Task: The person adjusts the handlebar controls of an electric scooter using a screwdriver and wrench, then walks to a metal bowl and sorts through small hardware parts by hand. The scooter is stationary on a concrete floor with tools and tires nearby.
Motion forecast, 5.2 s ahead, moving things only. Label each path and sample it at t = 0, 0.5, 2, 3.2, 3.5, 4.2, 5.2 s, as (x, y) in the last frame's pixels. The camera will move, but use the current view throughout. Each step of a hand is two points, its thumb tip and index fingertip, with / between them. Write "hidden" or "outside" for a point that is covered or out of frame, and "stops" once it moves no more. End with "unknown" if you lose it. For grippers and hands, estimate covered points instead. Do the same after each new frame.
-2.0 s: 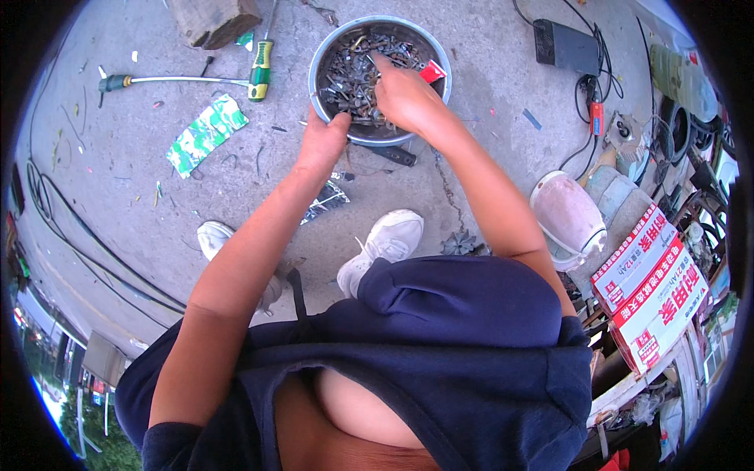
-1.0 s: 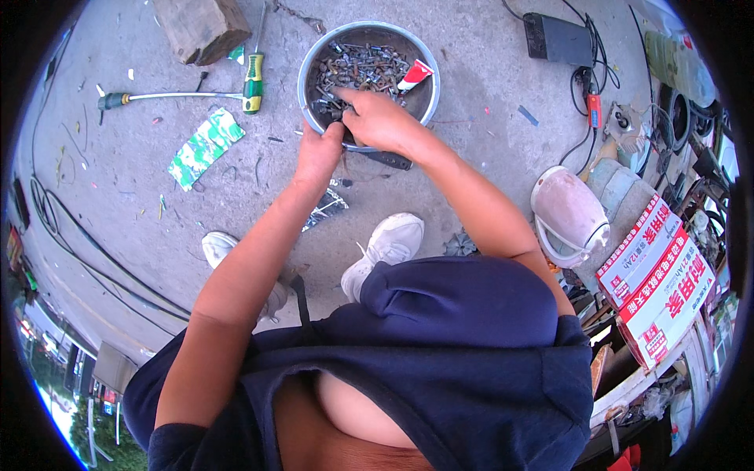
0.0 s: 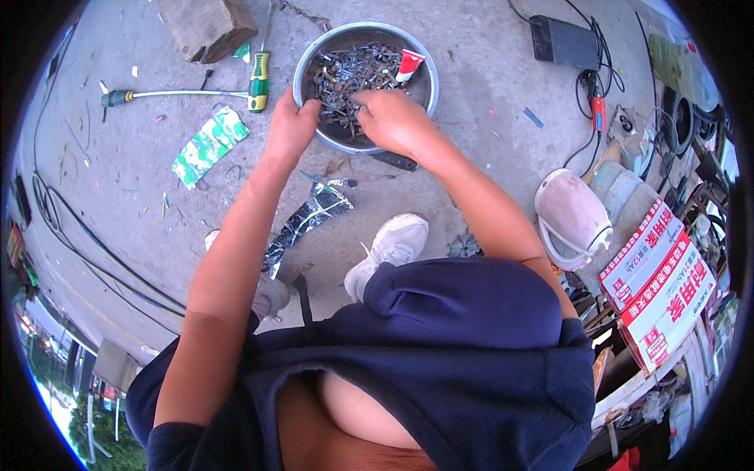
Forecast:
red and white glue tube: (409, 65) (409, 65) (409, 65) (414, 99) (450, 149) (436, 147) (436, 147)
left hand: (313, 100)/(314, 88) (311, 105)/(311, 96) (313, 103)/(312, 91) (317, 101)/(314, 83) (316, 102)/(312, 85) (381, 117)/(406, 94) (349, 82)/(341, 76)
right hand: (364, 110)/(360, 88) (334, 121)/(334, 90) (351, 93)/(367, 67) (430, 106)/(435, 95) (459, 127)/(457, 131) (421, 96)/(427, 103) (411, 96)/(423, 99)

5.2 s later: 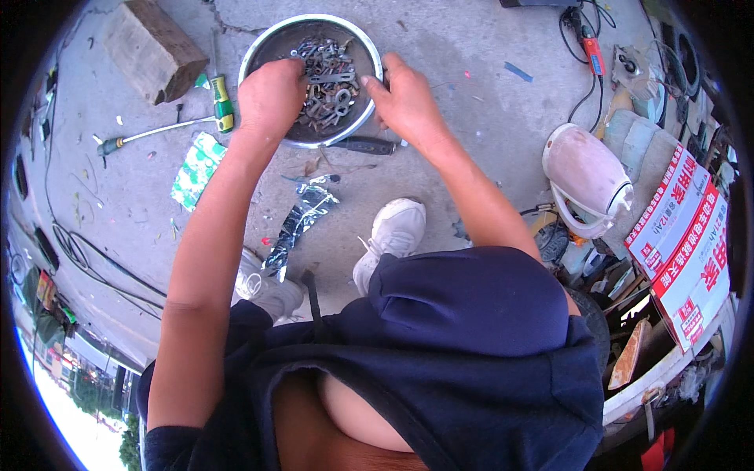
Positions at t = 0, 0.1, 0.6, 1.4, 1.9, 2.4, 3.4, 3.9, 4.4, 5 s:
small metal bolt: hidden hidden hidden hidden hidden (401, 20) (349, 95) (386, 95) (382, 97) (360, 125)
small metal nut: hidden hidden hidden (325, 65) (299, 72) (299, 85) (342, 98) (359, 109) hidden hidden
left hand: (304, 81)/(297, 78) (336, 75)/(335, 69) (338, 76)/(337, 71) (317, 65)/(324, 67) (296, 72)/(297, 65) (295, 87)/(297, 79) (337, 103)/(345, 95) (354, 109)/(357, 104) (343, 105)/(354, 84) (317, 116)/(320, 97)
right hand: (367, 78)/(382, 79) (366, 78)/(381, 77) (362, 82)/(379, 76) (363, 81)/(379, 77) (365, 80)/(382, 78) (399, 24)/(401, 12) (355, 99)/(358, 91) (396, 88)/(394, 84) (384, 102)/(384, 99) (362, 123)/(365, 133)

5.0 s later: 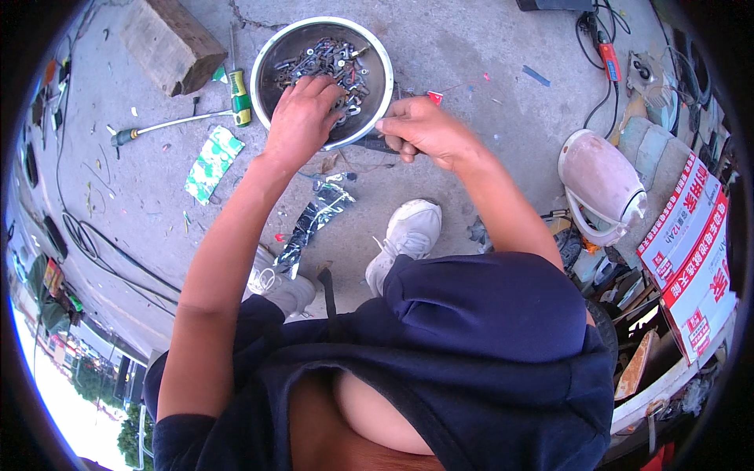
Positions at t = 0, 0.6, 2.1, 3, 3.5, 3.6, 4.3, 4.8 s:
small metal bolt: (381, 124) (403, 69) stops
left hand: (337, 113)/(341, 94) (353, 91)/(355, 67) (336, 124)/(344, 113) (348, 105)/(358, 90) (341, 114)/(358, 98) (341, 115)/(358, 98) (345, 114)/(357, 93) (366, 91)/(353, 74)
right hand: (382, 122)/(385, 131) (399, 69)/(399, 77) (400, 73)/(398, 80) stops

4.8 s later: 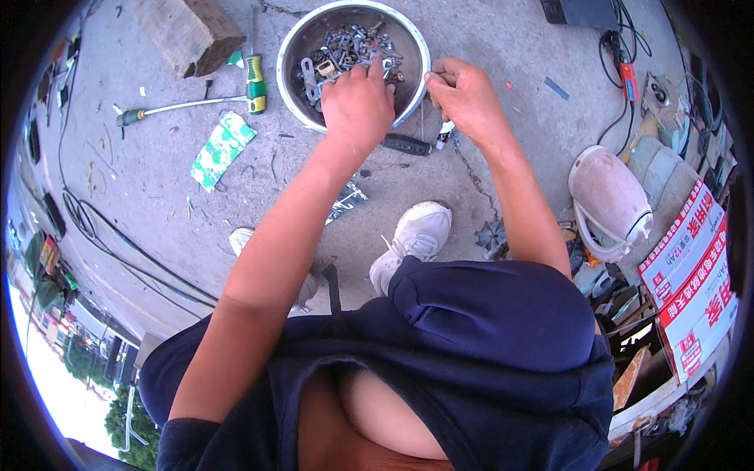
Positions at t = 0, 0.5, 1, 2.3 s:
small metal bolt: (428, 75) (429, 76) (427, 75) (395, 93)
left hand: (387, 89)/(374, 69) (383, 92)/(385, 79) (370, 63)/(369, 57) (382, 90)/(393, 94)
right hand: (427, 77)/(426, 82) (427, 78)/(426, 83) (426, 77)/(426, 79) (406, 101)/(408, 91)

